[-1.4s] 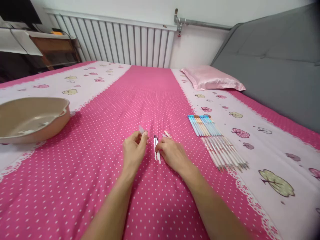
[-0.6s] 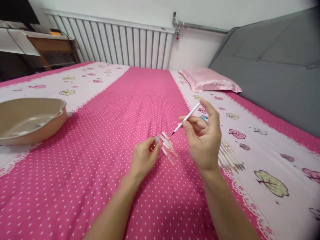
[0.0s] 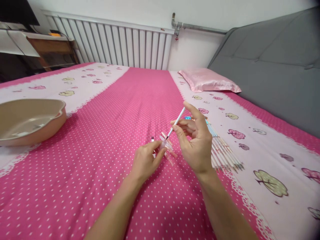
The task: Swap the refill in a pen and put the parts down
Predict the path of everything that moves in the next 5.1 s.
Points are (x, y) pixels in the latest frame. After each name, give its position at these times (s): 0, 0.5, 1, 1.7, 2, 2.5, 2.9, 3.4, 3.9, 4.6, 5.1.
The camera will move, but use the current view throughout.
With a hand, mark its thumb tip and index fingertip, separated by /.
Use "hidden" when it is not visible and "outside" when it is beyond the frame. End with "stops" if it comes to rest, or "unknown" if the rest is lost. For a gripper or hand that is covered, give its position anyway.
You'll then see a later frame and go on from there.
translucent pen grip section: (162, 145) (162, 144) (160, 143) (150, 138) (150, 138) (151, 138) (156, 141) (164, 147) (165, 146) (164, 145) (163, 144)
white pen refill: (175, 123) (171, 124) (161, 133) (148, 128) (148, 128) (149, 128) (158, 132) (167, 138) (169, 137) (166, 137) hidden
pale pink pen barrel: (171, 152) (171, 152) (171, 152) (171, 152) (170, 150) (174, 143) (182, 119) (181, 116) (178, 117) (170, 122) (168, 122)
left hand: (164, 149)/(163, 152) (166, 148)/(164, 152) (164, 146)/(163, 149) (155, 140)/(153, 134) (156, 140)/(153, 135) (156, 140)/(153, 135) (160, 144)/(159, 140) (165, 150)/(167, 148) (166, 151)/(168, 147) (166, 149)/(166, 150) (165, 149)/(165, 150)
right hand: (180, 127)/(185, 103) (174, 129)/(176, 107) (168, 133)/(159, 123) (174, 143)/(173, 143) (170, 153)/(173, 147) (171, 145)/(169, 133) (179, 125)/(187, 107) (180, 123)/(190, 104) (176, 126)/(184, 105) (168, 130)/(173, 111) (167, 132)/(171, 112)

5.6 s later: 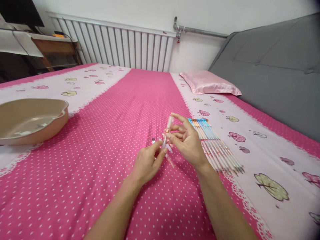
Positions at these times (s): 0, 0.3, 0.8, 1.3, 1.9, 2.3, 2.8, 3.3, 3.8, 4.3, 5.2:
left hand: (166, 150)/(166, 150) (166, 150)/(167, 148) (166, 150)/(167, 150) (166, 150)/(167, 150) (166, 150)/(166, 151) (165, 150)/(168, 156) (164, 149)/(167, 155) (169, 151)/(170, 153) (165, 149)/(168, 155) stops
right hand: (167, 134)/(172, 113) (165, 137)/(169, 117) (166, 137)/(167, 121) (165, 137)/(165, 126) (164, 138)/(166, 130) (167, 138)/(164, 125) (165, 139)/(162, 127) (162, 141)/(164, 130) (167, 139)/(164, 123) (164, 141)/(164, 127) (165, 140)/(164, 127)

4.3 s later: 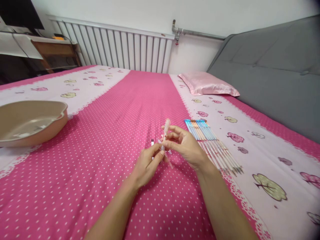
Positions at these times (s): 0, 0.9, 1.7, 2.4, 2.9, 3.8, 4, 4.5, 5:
left hand: (164, 151)/(167, 157) (163, 150)/(166, 159) (162, 150)/(165, 158) (161, 150)/(167, 157) (165, 150)/(167, 156) (167, 149)/(170, 158) (167, 149)/(170, 155) (166, 149)/(168, 150) (165, 149)/(164, 149)

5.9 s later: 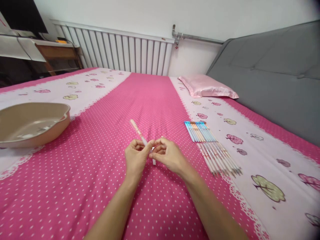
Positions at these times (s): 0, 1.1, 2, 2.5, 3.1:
left hand: (154, 140)/(146, 146) (129, 190)/(118, 171) (128, 200)/(118, 177) (126, 201)/(119, 179) (123, 230)/(118, 197)
right hand: (149, 157)/(152, 148) (211, 173)/(209, 167) (210, 174)/(208, 170) (213, 190)/(221, 186) outside/(286, 233)

